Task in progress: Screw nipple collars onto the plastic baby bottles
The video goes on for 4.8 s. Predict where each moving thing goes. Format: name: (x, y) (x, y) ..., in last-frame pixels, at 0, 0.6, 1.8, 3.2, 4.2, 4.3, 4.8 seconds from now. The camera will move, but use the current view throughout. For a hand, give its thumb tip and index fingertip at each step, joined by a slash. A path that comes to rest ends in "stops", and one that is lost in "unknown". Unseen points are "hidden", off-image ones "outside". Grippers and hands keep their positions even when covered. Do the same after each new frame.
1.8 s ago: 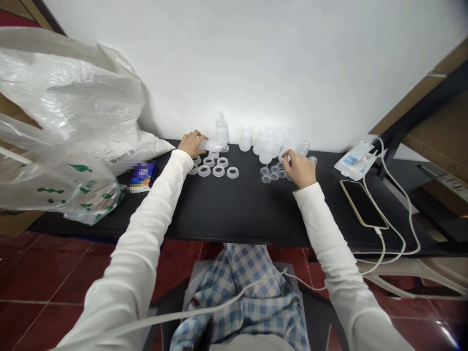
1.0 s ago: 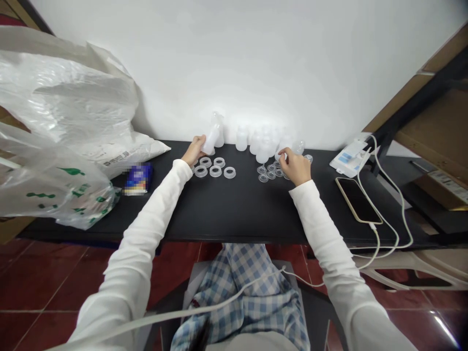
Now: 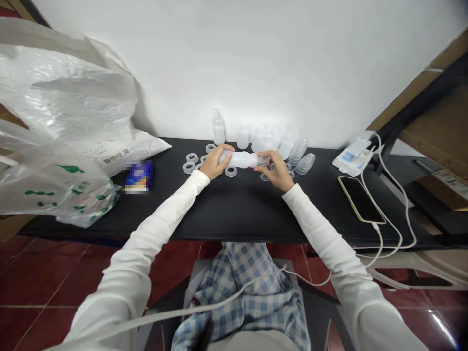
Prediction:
frosted plastic baby bottle: (236, 159) (221, 146) (232, 153) (237, 163) (252, 147) (251, 145) (248, 146)
clear bottle cap: (262, 161) (287, 153) (300, 147) (300, 145) hidden hidden hidden
translucent collar ring: (252, 160) (236, 140) (248, 148) (258, 164) (284, 151) (284, 151) (283, 155)
clear silicone nipple: hidden (242, 136) (256, 146) (264, 165) hidden hidden (286, 154)
left hand: (235, 155)/(234, 152) (211, 131)/(222, 143) (237, 162)/(234, 147) (237, 163)/(237, 155) (253, 154)/(246, 147) (252, 153)/(245, 146) (235, 163)/(230, 152)
right hand: (253, 166)/(255, 156) (277, 153)/(278, 150) (295, 144)/(298, 139) (256, 168)/(255, 157) (279, 150)/(288, 135) (279, 150)/(288, 135) (276, 151)/(281, 145)

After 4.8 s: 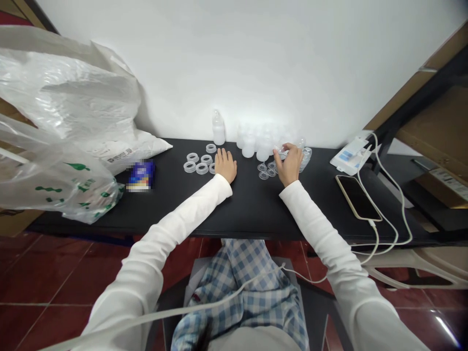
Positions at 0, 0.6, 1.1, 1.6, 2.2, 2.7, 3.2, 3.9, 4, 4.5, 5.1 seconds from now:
translucent collar ring: (282, 154) (276, 156) (267, 161) (261, 166) (259, 161) (254, 161) (238, 163) (225, 149) (220, 148) (188, 151) hidden
clear silicone nipple: (285, 153) hidden hidden hidden (262, 161) (258, 162) (267, 160) (282, 171) stops
left hand: (235, 162)/(231, 152) (225, 157)/(214, 146) (263, 172)/(260, 162) (263, 177)/(262, 168) (261, 168)/(259, 156) (255, 159)/(254, 156) (237, 147)/(237, 162) (228, 151)/(223, 144) (222, 150)/(217, 144) (190, 152)/(187, 149) (198, 148)/(199, 146)
right hand: (275, 150)/(280, 145) (269, 154)/(269, 152) (267, 156)/(266, 163) (260, 163)/(264, 168) (262, 160)/(262, 159) (257, 160)/(259, 167) (264, 161)/(265, 159) (285, 182)/(279, 175) (282, 183)/(277, 172) (246, 150)/(240, 136) (213, 131)/(213, 114)

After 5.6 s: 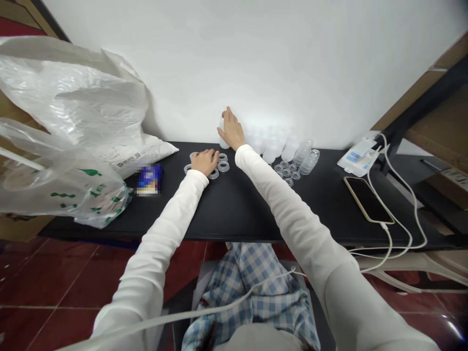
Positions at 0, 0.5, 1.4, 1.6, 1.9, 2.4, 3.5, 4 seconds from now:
frosted plastic baby bottle: (223, 137) (233, 144) (241, 163) (241, 163) (241, 164) (222, 137) (235, 144) (235, 144)
clear bottle cap: (224, 118) (256, 139) (262, 162) (264, 162) (265, 165) (293, 151) (276, 164) (262, 169)
translucent collar ring: hidden (248, 142) (257, 162) (256, 161) (258, 165) (288, 150) (268, 165) (256, 168)
left hand: (217, 153)/(216, 157) (234, 158)/(224, 138) (230, 147)/(232, 159) (227, 147)/(231, 159) (230, 153)/(232, 154) (209, 137)/(214, 138) (260, 166)/(261, 167) (258, 160)/(246, 172)
right hand: (219, 126)/(220, 112) (249, 133)/(250, 134) (262, 165)/(253, 165) (262, 165)/(255, 162) (257, 168)/(256, 157) (283, 149)/(290, 141) (273, 156)/(271, 163) (255, 164)/(258, 171)

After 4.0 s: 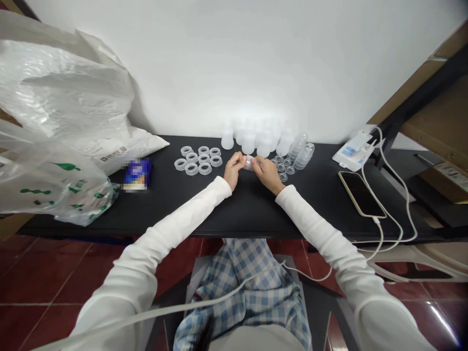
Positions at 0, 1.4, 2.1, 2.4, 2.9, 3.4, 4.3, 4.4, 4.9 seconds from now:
clear bottle cap: (255, 164) (248, 159) (309, 147) stops
translucent collar ring: (249, 163) (234, 162) (237, 163) (241, 157) (247, 162) (239, 174) (238, 163) stops
clear silicone nipple: hidden (238, 162) (244, 162) (245, 158) (252, 162) (244, 171) (251, 163) stops
left hand: (250, 154)/(238, 166) (235, 147)/(228, 161) (234, 153)/(230, 162) (241, 149)/(237, 159) (254, 158)/(243, 155) (241, 146)/(239, 163) (241, 161)/(240, 158) (241, 165)/(241, 161) (240, 165)/(239, 159)
right hand: (249, 158)/(252, 166) (258, 164)/(243, 165) (303, 141)/(314, 141) (274, 147)/(275, 140) (254, 166)/(250, 161) (247, 172)/(242, 176) (253, 167)/(250, 162) (255, 167)/(251, 163) (252, 168)/(242, 162)

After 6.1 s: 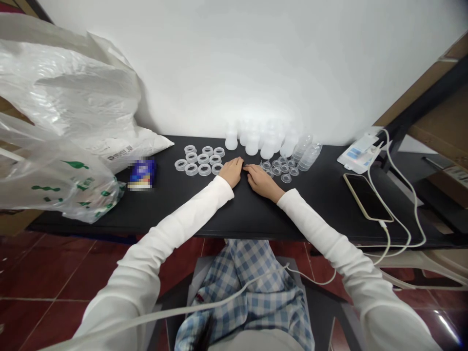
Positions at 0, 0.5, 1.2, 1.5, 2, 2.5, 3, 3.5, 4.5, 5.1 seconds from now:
translucent collar ring: (217, 169) (217, 169) (246, 162) (243, 161) (249, 162) stops
left hand: (237, 168)/(243, 163) (238, 168)/(244, 164) (244, 170)/(250, 163) (245, 163)/(240, 155) (245, 151)/(243, 155) (254, 162)/(252, 158) (255, 164)/(250, 158) (253, 164)/(248, 163) (251, 166)/(252, 163) (253, 168)/(249, 159)
right hand: (248, 175)/(240, 170) (247, 175)/(240, 172) (259, 166)/(255, 165) (259, 161)/(255, 159) (253, 162)/(252, 159) (255, 160)/(261, 157) (254, 162)/(253, 160) (251, 164)/(253, 166) (251, 164)/(256, 168) (253, 164)/(254, 162)

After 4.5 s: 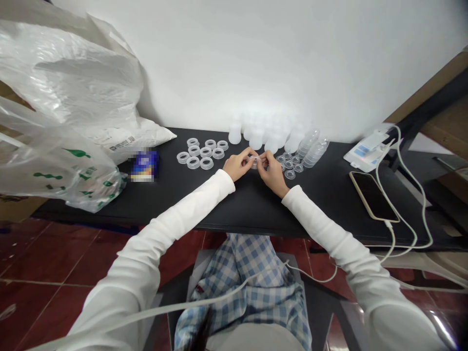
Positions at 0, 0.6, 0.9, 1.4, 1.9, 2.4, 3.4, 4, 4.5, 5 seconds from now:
frosted plastic baby bottle: (235, 132) (235, 132) (235, 132) (235, 132) (235, 132) (235, 132) (235, 132) (238, 129) (249, 152) (249, 155)
translucent collar ring: (255, 160) (255, 157) (254, 157) (257, 156) (257, 158) (256, 159) (256, 154) (267, 149) (265, 149) (265, 153)
clear silicone nipple: (256, 160) (256, 158) (255, 158) (257, 157) (257, 158) (257, 159) (261, 153) (269, 149) (270, 148) (270, 153)
left hand: (255, 161)/(255, 158) (256, 163)/(253, 154) (255, 162)/(248, 154) (257, 160)/(248, 155) (259, 159)/(252, 156) (258, 161)/(251, 159) (254, 157)/(254, 150) (244, 132)/(233, 120) (245, 158)/(252, 144) (251, 165)/(250, 149)
right hand: (254, 159)/(260, 163) (256, 159)/(258, 157) (257, 159)/(259, 158) (257, 156)/(259, 157) (257, 156)/(261, 159) (255, 157)/(263, 162) (259, 154)/(262, 152) (267, 153)/(268, 145) (267, 150)/(267, 145) (270, 156)/(265, 155)

